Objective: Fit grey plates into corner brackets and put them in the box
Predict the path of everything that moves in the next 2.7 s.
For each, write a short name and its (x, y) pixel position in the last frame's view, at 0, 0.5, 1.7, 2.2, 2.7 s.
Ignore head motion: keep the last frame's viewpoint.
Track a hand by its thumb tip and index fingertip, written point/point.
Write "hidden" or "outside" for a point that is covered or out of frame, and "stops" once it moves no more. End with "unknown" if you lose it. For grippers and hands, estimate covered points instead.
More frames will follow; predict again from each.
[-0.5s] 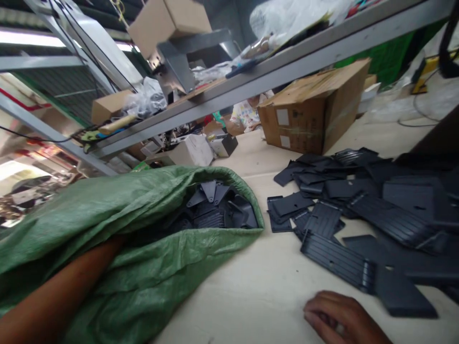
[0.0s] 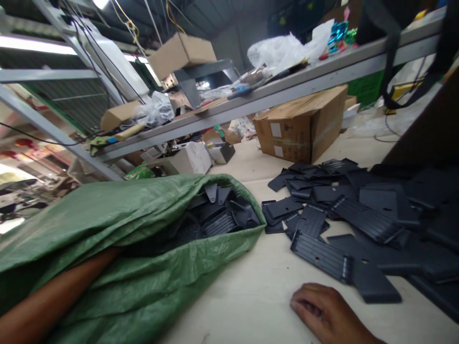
green woven sack: hidden hidden (117, 282) (116, 299) (101, 310)
right hand: (292, 304)/(294, 317) (292, 309)/(293, 316) (298, 316)/(295, 314) (300, 321)/(297, 313) (300, 329)/(294, 314)

